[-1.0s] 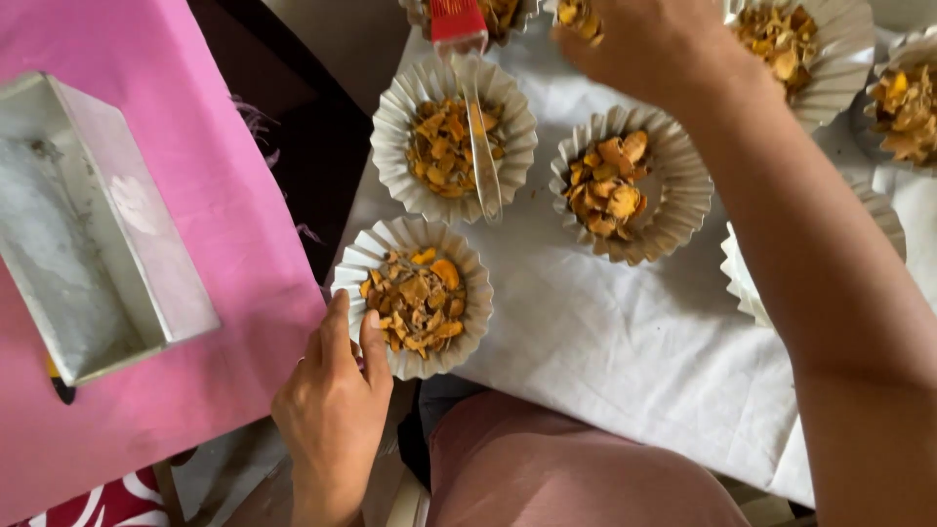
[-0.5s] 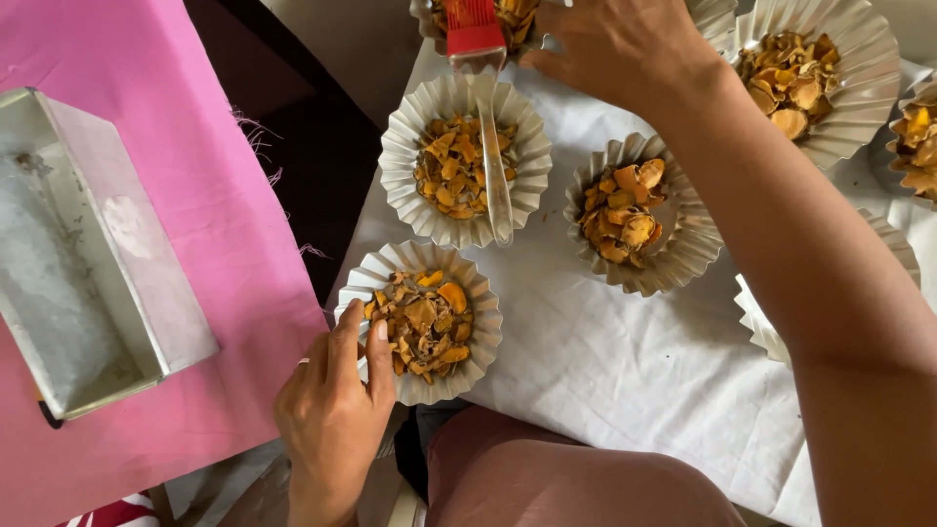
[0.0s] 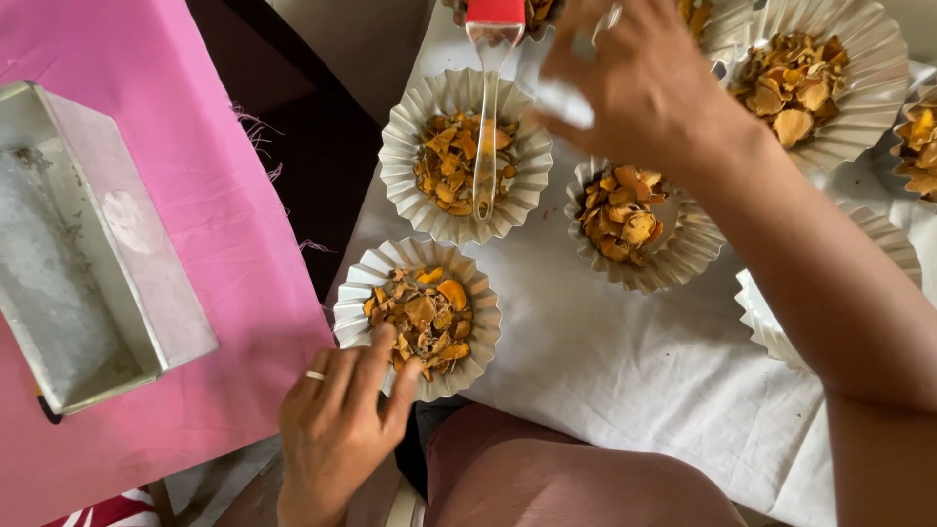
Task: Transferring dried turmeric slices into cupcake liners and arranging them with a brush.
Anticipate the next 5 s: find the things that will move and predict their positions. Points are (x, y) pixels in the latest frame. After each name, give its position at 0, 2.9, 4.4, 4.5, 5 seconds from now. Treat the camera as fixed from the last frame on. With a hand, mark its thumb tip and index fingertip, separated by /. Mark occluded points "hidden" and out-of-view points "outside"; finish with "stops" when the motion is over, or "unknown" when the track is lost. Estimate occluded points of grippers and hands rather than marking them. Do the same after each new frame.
red silicone brush with clear handle: (489, 91) (489, 91) (577, 368) (557, 357) (603, 319)
left hand: (419, 362)/(387, 329) (550, 286)/(550, 261) (612, 411)/(610, 356) (627, 378)/(618, 328) (668, 337)/(674, 316)

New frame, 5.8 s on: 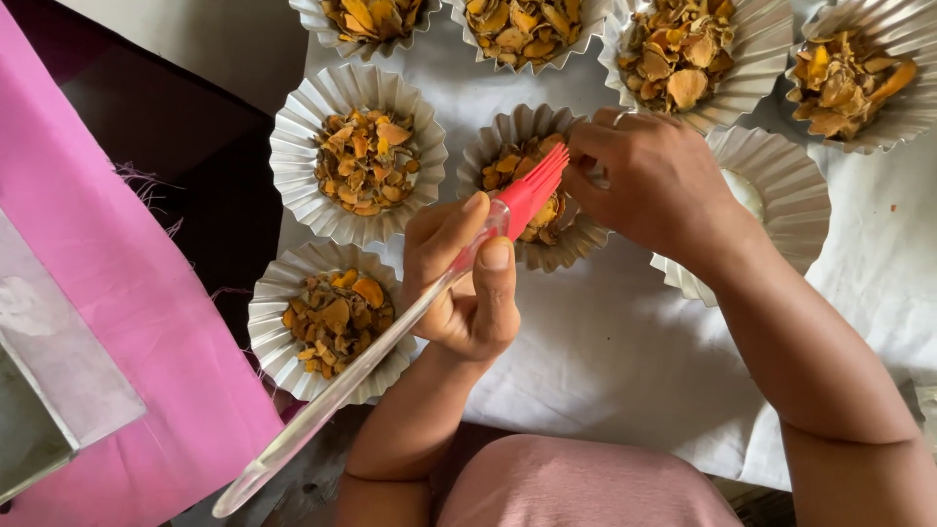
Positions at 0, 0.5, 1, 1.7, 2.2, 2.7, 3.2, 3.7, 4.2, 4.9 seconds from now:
red silicone brush with clear handle: (417, 307) (489, 325) (478, 287) (445, 297) (485, 278) (476, 279) (460, 294) (441, 297) (451, 295) (502, 309)
fluted metal cup of turmeric slices: (533, 187) (533, 187) (533, 187) (533, 187) (533, 187) (533, 187) (533, 187) (573, 194) (566, 197) (583, 197)
dried turmeric slice: hidden (603, 175) (737, 203) (740, 247) stops
dried turmeric slice: hidden hidden hidden hidden (611, 183) (709, 197) (720, 205) (730, 212) stops
left hand: (506, 243)/(477, 200) (558, 240)/(545, 209) (538, 211)/(524, 184) (516, 222)/(497, 192) (558, 220)/(551, 192) (539, 209)/(525, 179) (521, 215)/(501, 188) (508, 220)/(488, 193) (522, 216)/(506, 190) (565, 234)/(550, 207)
right hand: (567, 169)/(575, 169) (603, 175)/(606, 176) (758, 196)/(786, 204) (563, 207)/(572, 198) (599, 199)/(587, 173) (743, 193)/(724, 177) (642, 200)/(643, 166) (572, 274)/(582, 237) (564, 184)/(573, 177) (634, 170)/(639, 160)

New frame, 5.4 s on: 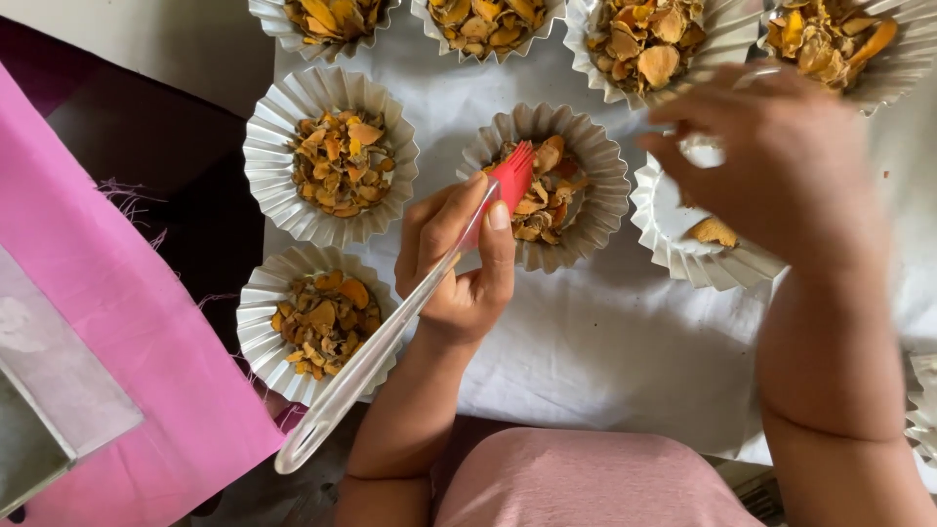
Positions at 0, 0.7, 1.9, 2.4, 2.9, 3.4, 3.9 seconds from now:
red silicone brush with clear handle: (425, 287) (415, 297) (434, 296) (433, 293) (444, 279) (432, 293) (466, 303)
dried turmeric slice: hidden (564, 176) hidden hidden hidden (682, 199) (682, 199)
narrow dried turmeric slice: hidden hidden hidden hidden (577, 165) (723, 168) (689, 221)
left hand: (492, 206)/(475, 184) (486, 232)/(452, 204) (500, 218)/(478, 192) (503, 215)/(485, 191) (504, 219)/(487, 195) (509, 218)/(493, 193) (529, 236)/(514, 209)
right hand: (647, 127)/(650, 111) (573, 186)/(579, 175) (599, 188)/(595, 198) (586, 189)/(593, 208) (573, 173)/(573, 154) (741, 165)/(732, 157) (864, 327)/(922, 276)

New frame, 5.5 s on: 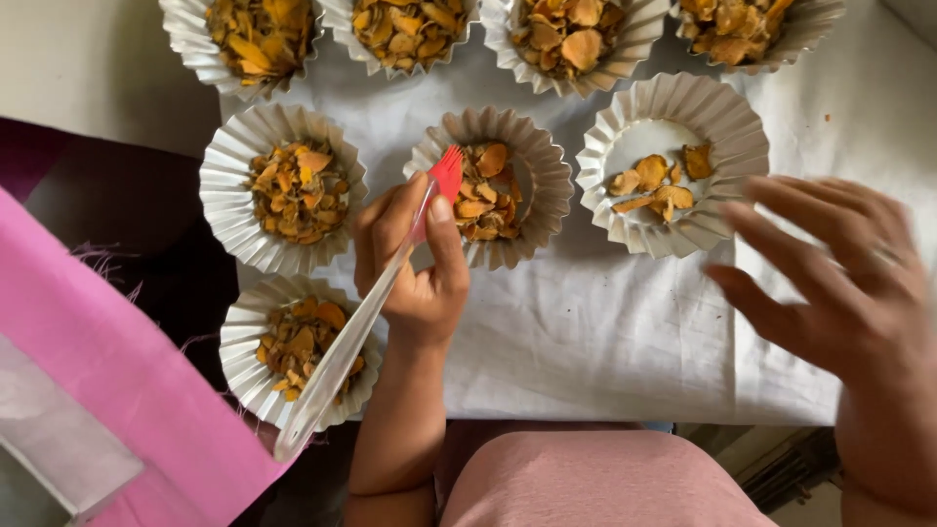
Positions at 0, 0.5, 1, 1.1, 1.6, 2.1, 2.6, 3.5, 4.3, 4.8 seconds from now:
red silicone brush with clear handle: (385, 283) (398, 279) (402, 249) (396, 263) (399, 299) (394, 298) (382, 306) (385, 307) (365, 343) (386, 298)
dried turmeric slice: hidden hidden hidden hidden (498, 165) (648, 155) (681, 180) stops
dried turmeric slice: hidden hidden hidden hidden hidden hidden hidden hidden (506, 170) (580, 158)
left hand: (431, 203)/(416, 180) (427, 198)/(411, 175) (425, 186)/(412, 165) (427, 192)/(411, 170) (452, 227)/(428, 203) (438, 214)/(414, 192) (427, 217)/(403, 197) (432, 221)/(406, 200) (420, 263)/(388, 244) (439, 219)/(411, 199)
right hand: (707, 264)/(737, 219) (510, 169)/(496, 157) (507, 176)/(506, 162) (503, 177)/(506, 167) (528, 180)/(514, 164) (661, 145)/(663, 131) (518, 213)/(528, 219) (473, 211)/(488, 204) (536, 180)/(517, 167) (671, 186)/(683, 160)

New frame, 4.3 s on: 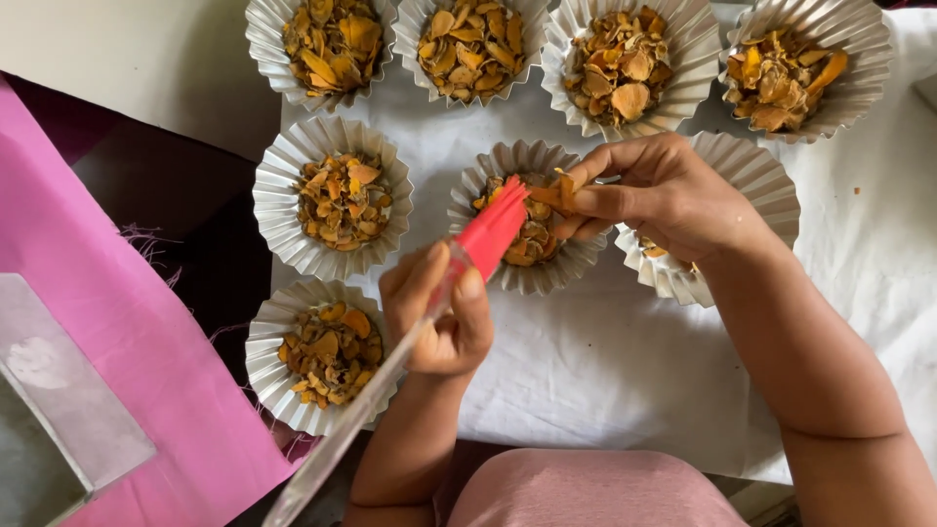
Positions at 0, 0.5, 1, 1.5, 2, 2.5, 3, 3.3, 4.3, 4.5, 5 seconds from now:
red silicone brush with clear handle: (413, 337) (433, 298) (415, 311) (411, 309) (445, 325) (439, 298) (424, 308) (415, 309) (423, 301) (415, 306) (415, 312)
dried turmeric slice: (553, 193) (630, 190) (697, 187) stops
broad dried turmeric slice: hidden hidden hidden (538, 203) (571, 184) (712, 220) (706, 243) stops
left hand: (472, 268)/(447, 247) (491, 230)/(469, 209) (475, 238)/(449, 216) (476, 245)/(449, 222) (502, 253)/(481, 231) (490, 228)/(470, 208) (476, 232)/(455, 213) (472, 240)/(448, 221) (487, 235)/(468, 215) (479, 236)/(458, 217) (481, 246)/(458, 223)
right hand: (582, 205)/(565, 191) (705, 226)/(717, 204) (493, 250)/(516, 233) (544, 202)/(543, 202) (583, 180)/(576, 182) (714, 198)/(717, 191) (531, 230)/(532, 225) (550, 208)/(547, 208) (649, 195)/(670, 182) (556, 188)/(556, 169) (551, 209)/(559, 200)

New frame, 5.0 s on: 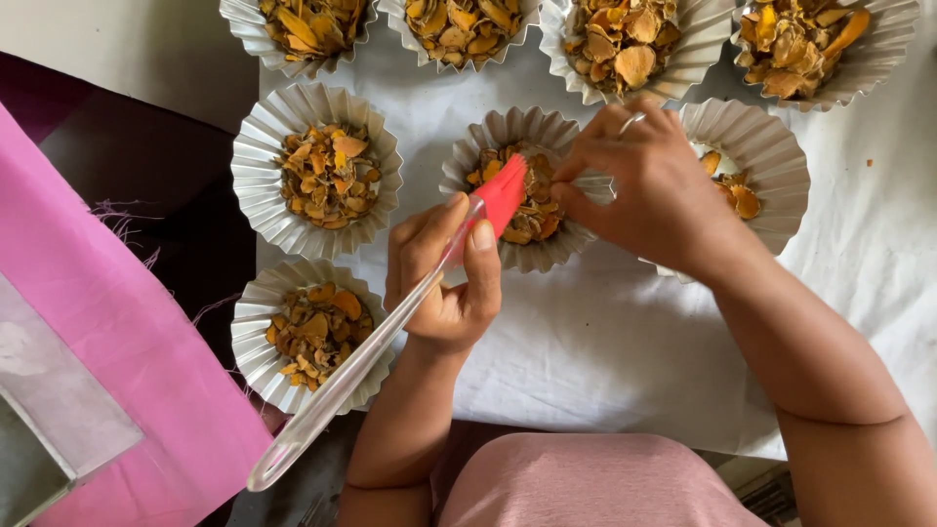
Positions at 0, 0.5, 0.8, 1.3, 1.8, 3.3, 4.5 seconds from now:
red silicone brush with clear handle: (410, 302) (456, 289) (431, 284) (419, 294) (446, 312) (433, 297) (438, 287)
dried turmeric slice: (558, 183) (572, 159) (715, 187) (720, 198) stops
left hand: (480, 230)/(455, 206) (510, 224)/(489, 200) (490, 209)/(471, 185) (481, 211)/(460, 190) (503, 242)/(480, 217) (496, 217)/(481, 194) (495, 209)/(478, 190)
right hand: (553, 189)/(562, 179) (578, 173)/(585, 169) (707, 187)/(733, 175) (528, 226)/(546, 222) (575, 187)/(571, 186) (599, 193)/(605, 188) (538, 231)/(567, 198)

